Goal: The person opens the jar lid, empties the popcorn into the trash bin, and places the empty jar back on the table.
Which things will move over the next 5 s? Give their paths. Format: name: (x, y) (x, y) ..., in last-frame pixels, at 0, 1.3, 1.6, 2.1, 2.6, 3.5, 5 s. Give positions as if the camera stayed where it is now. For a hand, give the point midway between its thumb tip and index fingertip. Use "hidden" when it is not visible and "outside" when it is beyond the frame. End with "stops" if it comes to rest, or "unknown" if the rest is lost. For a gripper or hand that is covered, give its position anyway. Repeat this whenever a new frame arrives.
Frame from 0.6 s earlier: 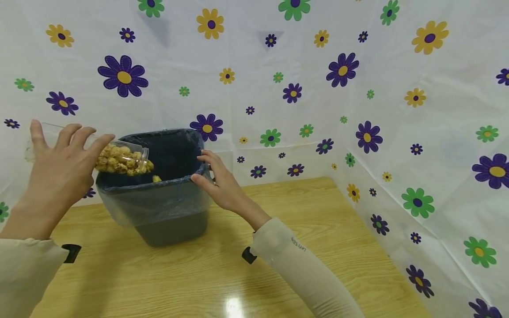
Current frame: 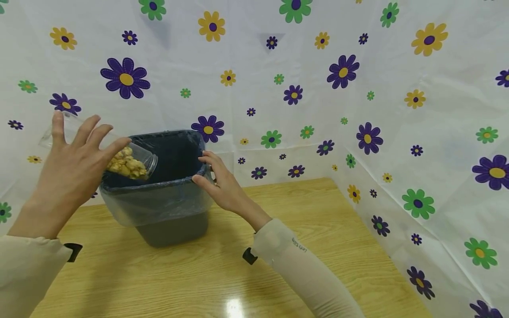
clear plastic jar: (102, 148) (101, 141) (75, 157) (89, 198) (124, 229) (159, 257) (175, 254)
left hand: (117, 153) (91, 149) (83, 164) (106, 202) (137, 231) (168, 257) (182, 253)
right hand: (200, 166) (200, 166) (200, 163) (205, 165) (220, 170) (249, 187) (301, 211)

